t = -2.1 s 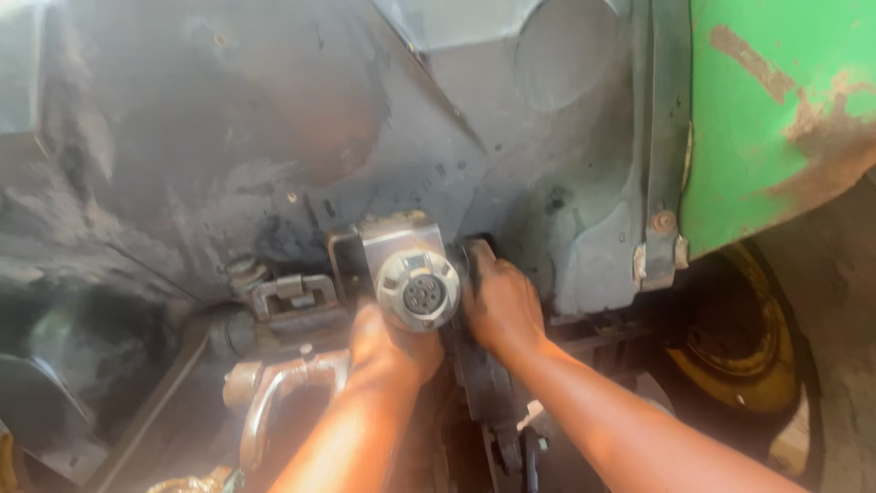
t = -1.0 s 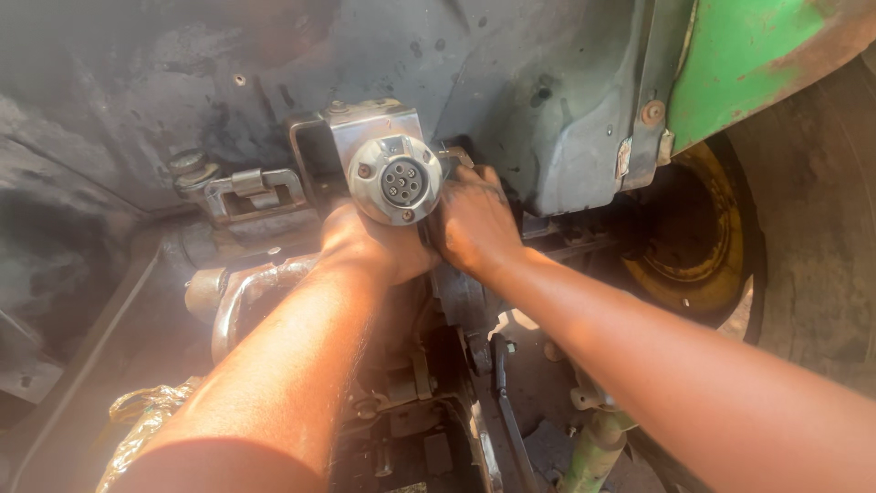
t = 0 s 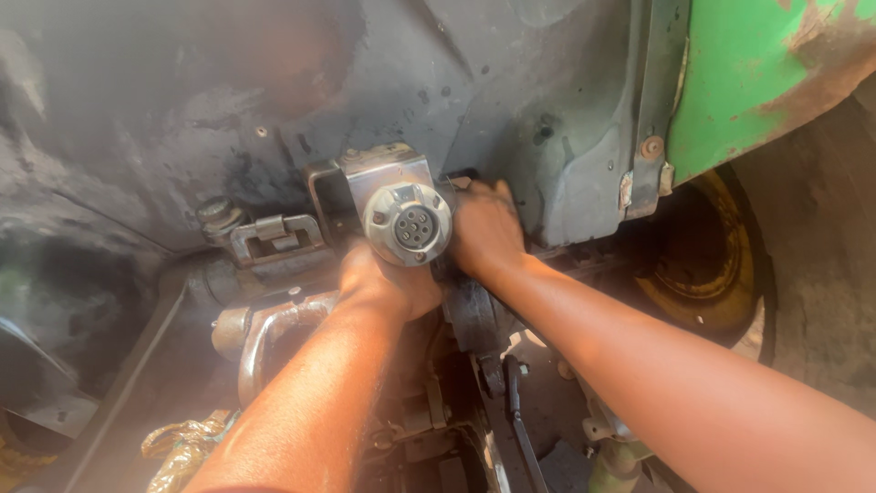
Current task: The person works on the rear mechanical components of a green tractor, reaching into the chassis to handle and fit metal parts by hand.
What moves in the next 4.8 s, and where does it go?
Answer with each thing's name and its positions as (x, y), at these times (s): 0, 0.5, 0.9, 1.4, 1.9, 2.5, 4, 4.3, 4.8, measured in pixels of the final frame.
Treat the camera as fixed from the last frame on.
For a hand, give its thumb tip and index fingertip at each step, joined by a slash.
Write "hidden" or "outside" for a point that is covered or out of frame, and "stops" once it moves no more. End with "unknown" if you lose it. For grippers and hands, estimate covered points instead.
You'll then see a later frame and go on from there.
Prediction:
left hand: (436, 284)/(417, 268) (444, 286)/(418, 259) (444, 290)/(414, 260) (451, 292)/(417, 261) (451, 287)/(428, 249) (444, 290)/(421, 262) stops
right hand: (452, 230)/(443, 210) (443, 227)/(437, 186) (441, 219)/(434, 192) (436, 228)/(437, 195) (432, 224)/(445, 181) (436, 229)/(436, 198) (429, 242)/(425, 223) (426, 234)/(429, 217) (432, 236)/(433, 215)

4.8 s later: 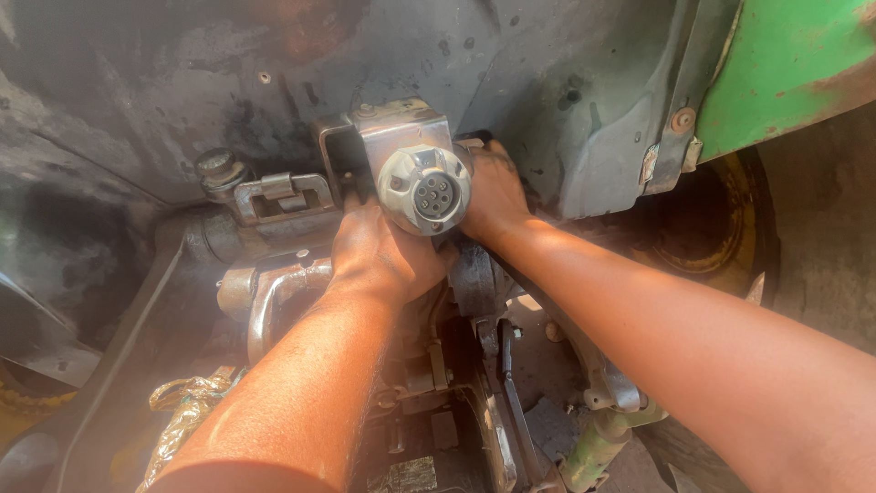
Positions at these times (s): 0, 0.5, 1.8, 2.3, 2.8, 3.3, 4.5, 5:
left hand: (449, 254)/(429, 221) (451, 251)/(426, 218) (463, 247)/(431, 220) (455, 248)/(433, 215) (444, 249)/(431, 231) (443, 258)/(422, 232) (434, 260)/(416, 232) (442, 237)/(429, 224)
right hand: (440, 191)/(443, 169) (437, 190)/(440, 165) (448, 187)/(445, 155) (451, 188)/(437, 164) (462, 211)/(458, 187) (463, 220)/(464, 197) (457, 230)/(450, 207) (471, 229)/(453, 180)

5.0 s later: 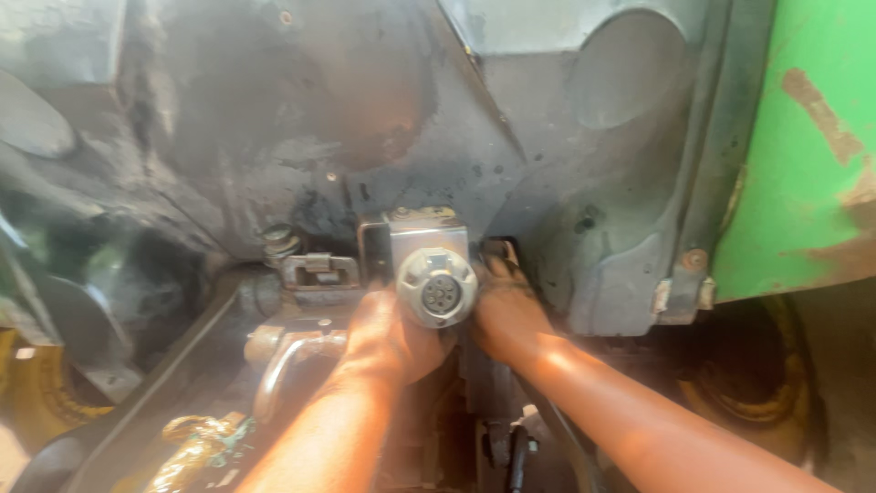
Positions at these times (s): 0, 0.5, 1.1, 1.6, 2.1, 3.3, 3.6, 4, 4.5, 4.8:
small dark metal wrench: hidden hidden hidden hidden (489, 254) (484, 253) (489, 253) (489, 250) (492, 268) (481, 280)
left hand: (447, 319)/(439, 304) (441, 335)/(432, 307) (449, 330)/(436, 297) (449, 340)/(437, 306) (449, 323)/(439, 308) (444, 335)/(440, 306) (448, 341)/(437, 306) (446, 334)/(445, 297) (447, 330)/(427, 297) (456, 297)/(438, 280)
right hand: (478, 314)/(468, 268) (479, 307)/(478, 278) (484, 310)/(487, 282) (497, 325)/(495, 306) (507, 282)/(484, 257) (490, 273)/(505, 277) (474, 252)/(484, 243) (478, 259)/(482, 246) (493, 283)/(490, 266) (475, 290)/(473, 270)

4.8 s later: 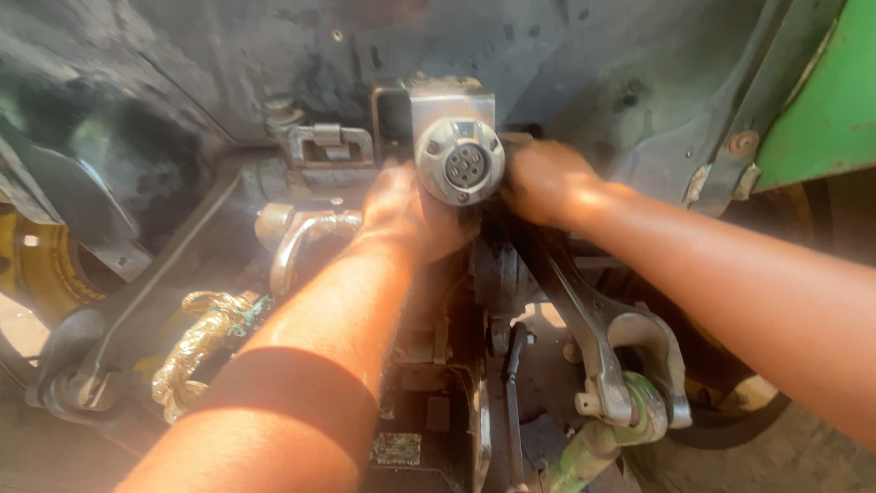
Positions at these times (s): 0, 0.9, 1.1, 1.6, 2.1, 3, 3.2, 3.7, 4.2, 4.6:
small dark metal wrench: (508, 175) (521, 126) (525, 136) (525, 173) (527, 174) (516, 155) (520, 164) (516, 175) hidden hidden
left hand: (483, 189)/(461, 173) (478, 222)/(461, 195) (479, 220)/(458, 192) (482, 227)/(477, 193) (476, 219)/(465, 196) (485, 236)/(464, 197) (473, 231)/(467, 185) (475, 220)/(470, 187) (480, 218)/(451, 186) (473, 219)/(445, 185)
right hand: (501, 186)/(499, 165) (514, 133)/(523, 126) (533, 155)/(528, 126) (549, 195)/(556, 186) (549, 194)/(529, 177) (528, 183)/(514, 167) (529, 186)/(522, 168) (537, 193)/(528, 178) (543, 180)/(538, 169) (538, 186)/(530, 180)

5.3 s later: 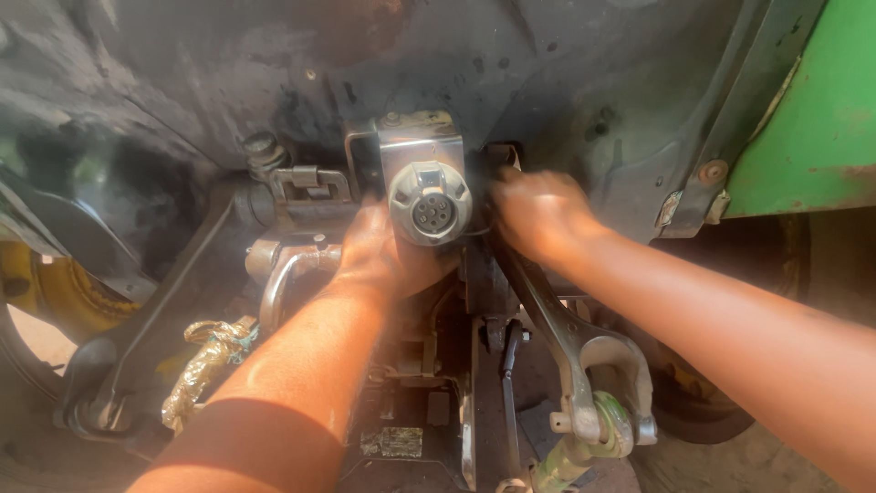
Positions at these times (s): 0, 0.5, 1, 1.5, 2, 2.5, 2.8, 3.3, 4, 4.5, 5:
left hand: (429, 223)/(422, 203) (438, 237)/(428, 206) (439, 229)/(430, 203) (456, 243)/(447, 200) (454, 246)/(445, 204) (455, 253)/(442, 212) (453, 243)/(435, 223) (451, 249)/(444, 216) (457, 252)/(439, 225) stops
right hand: (510, 214)/(504, 195) (507, 212)/(503, 197) (500, 198)/(492, 194) (481, 221)/(484, 195) (479, 219)/(481, 193) (481, 227)/(480, 189) (482, 219)/(468, 164) (484, 213)/(467, 171) (476, 222)/(462, 167) (478, 217)/(454, 167) (483, 220)/(459, 165)

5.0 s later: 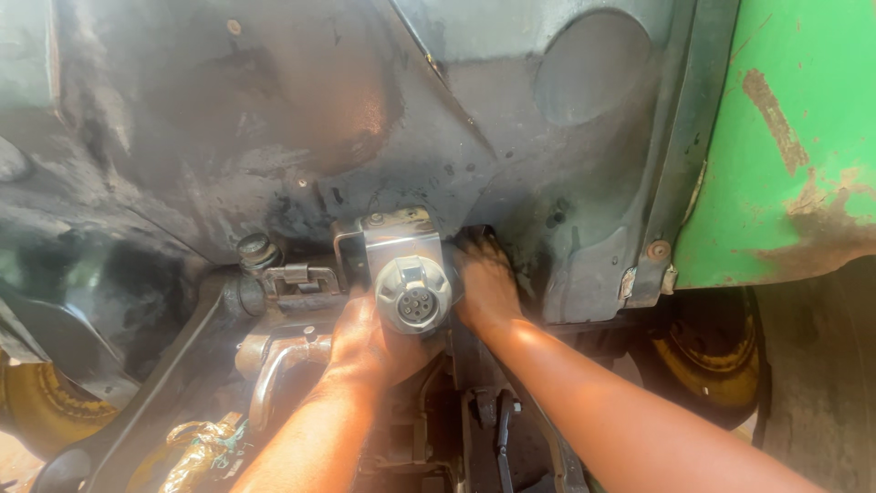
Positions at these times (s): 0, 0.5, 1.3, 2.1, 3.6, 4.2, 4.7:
left hand: (444, 331)/(424, 305) (448, 330)/(435, 301) (445, 320)/(437, 293) (450, 327)/(442, 297) (442, 317)/(433, 288) (446, 331)/(433, 298) (452, 323)/(435, 299)
right hand: (470, 298)/(445, 250) (459, 294)/(458, 270) (464, 296)/(463, 273) (466, 309)/(465, 271) (467, 299)/(457, 258) (461, 302)/(459, 263) (467, 305)/(459, 268)

